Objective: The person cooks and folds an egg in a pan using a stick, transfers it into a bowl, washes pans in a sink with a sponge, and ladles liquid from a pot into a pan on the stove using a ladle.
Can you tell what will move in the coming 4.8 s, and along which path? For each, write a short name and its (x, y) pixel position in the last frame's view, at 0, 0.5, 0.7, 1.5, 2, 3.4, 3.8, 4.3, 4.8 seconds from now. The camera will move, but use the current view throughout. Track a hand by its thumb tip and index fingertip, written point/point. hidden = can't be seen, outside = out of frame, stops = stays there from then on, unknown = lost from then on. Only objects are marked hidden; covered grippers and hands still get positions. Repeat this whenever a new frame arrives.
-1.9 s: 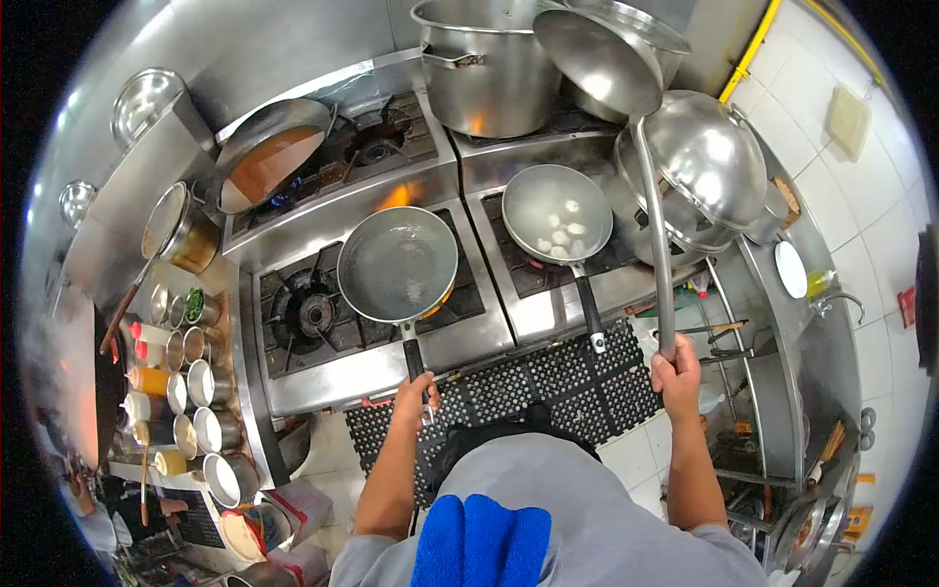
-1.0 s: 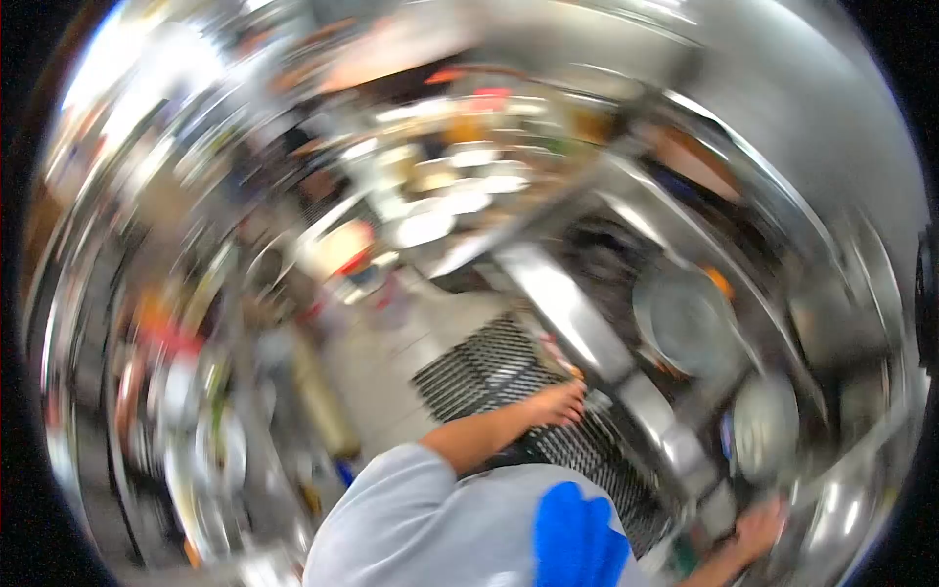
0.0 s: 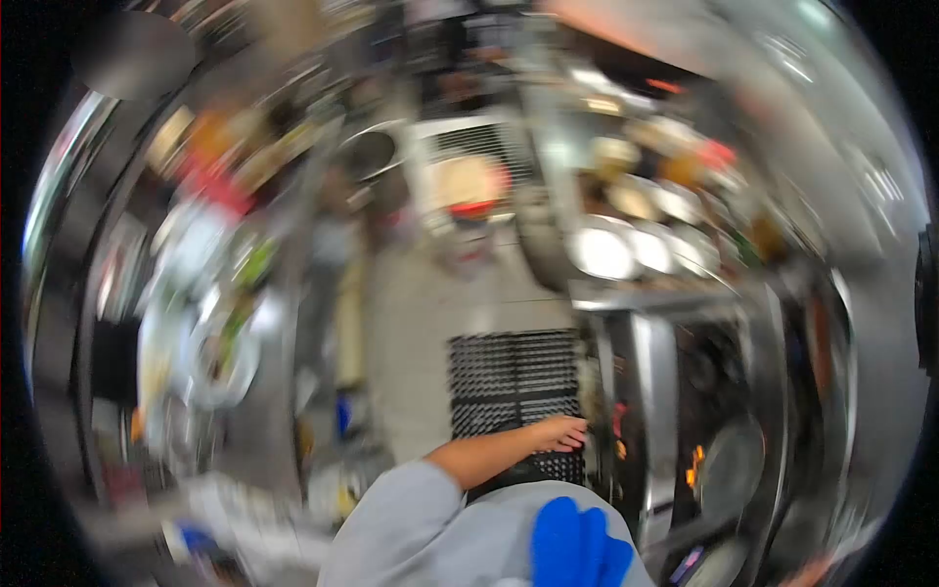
large grey frying pan with black handle: (729, 470) (729, 470) (729, 470) (729, 470) (772, 502) (780, 526) (782, 522) (786, 515) (792, 510)
left hand: (585, 422)/(584, 432) (673, 490)/(661, 500) (690, 520)/(676, 530) (694, 531)/(684, 536) (739, 563)/(730, 568) (755, 581)/(752, 578) (756, 577)/(753, 575) (758, 572)/(756, 570) (762, 569)/(760, 568)

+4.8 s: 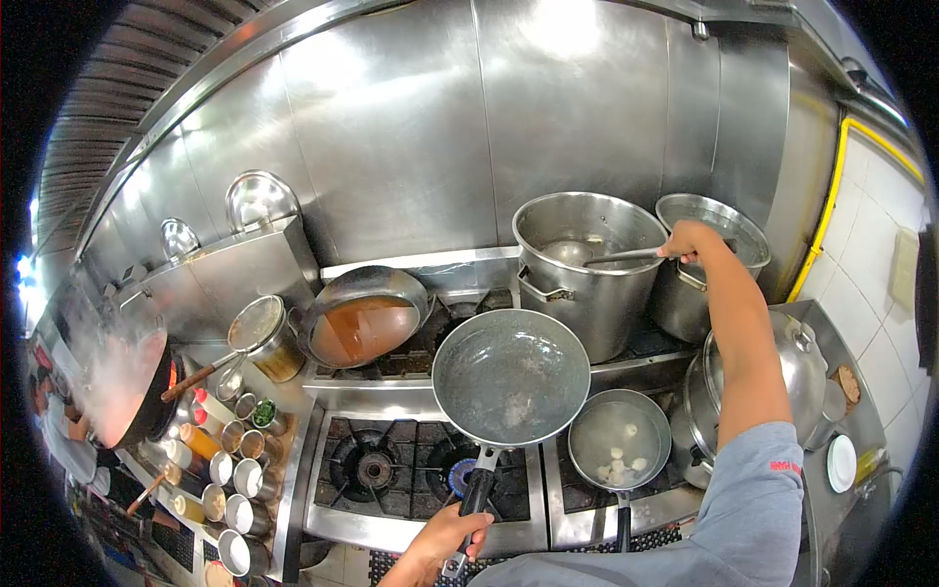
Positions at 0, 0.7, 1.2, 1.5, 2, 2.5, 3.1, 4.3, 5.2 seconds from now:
long-handled steel ladle: (616, 258) (621, 224) (595, 362) (592, 331) (621, 234) (615, 255) (613, 231) (609, 247) (618, 257)
large grey frying pan with black handle: (511, 377) (519, 373) (506, 388) (497, 397) (502, 393) (502, 378) (503, 370) (506, 398) (500, 383)
right hand: (659, 253)/(675, 258) (714, 216)/(729, 229) (696, 355)/(703, 345) (705, 341)/(710, 313) (673, 247)/(687, 235) (656, 253)/(672, 241) (677, 224)/(695, 235) (720, 281)/(727, 253) (656, 255)/(674, 250)

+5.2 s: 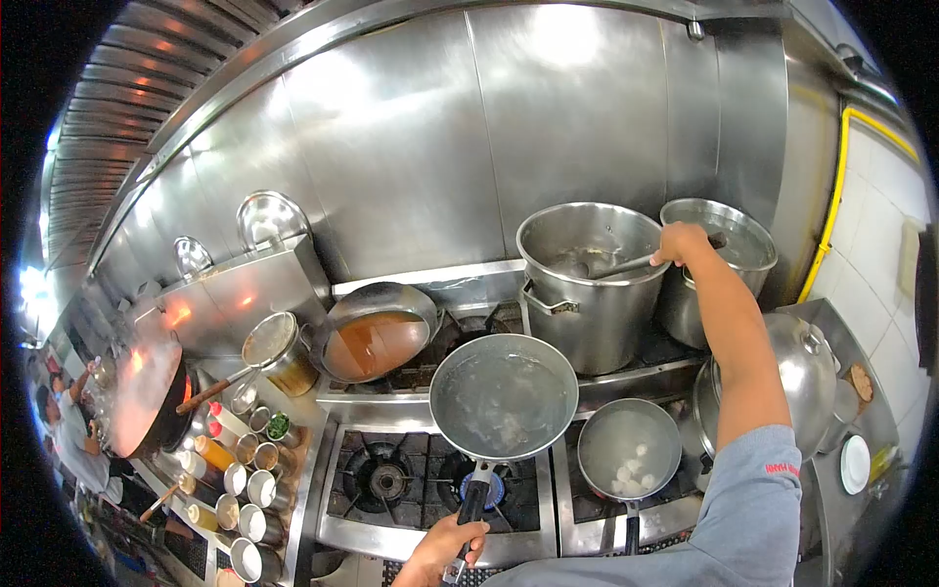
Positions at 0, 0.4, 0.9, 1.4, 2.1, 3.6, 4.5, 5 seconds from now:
long-handled steel ladle: (619, 267) (613, 254) (610, 227) (559, 367) (585, 303) (590, 232) (537, 416) (524, 473)
large grey frying pan with black handle: (503, 396) (502, 391) (501, 393) (480, 430) (466, 479) (475, 476) stops
left hand: (487, 525)/(475, 542) (485, 523)/(472, 538) (481, 526)/(468, 538) (462, 549)/(453, 558) (457, 574)/(454, 578) (443, 545)/(454, 550) (445, 567)/(454, 566) (446, 566)/(456, 567)
right hand: (657, 264)/(675, 257) (667, 249)/(686, 256) (693, 216)/(713, 225) (659, 358)/(674, 357) (682, 373)/(696, 351) (643, 239)/(670, 251) (605, 439)/(626, 437) (575, 546)/(586, 534)

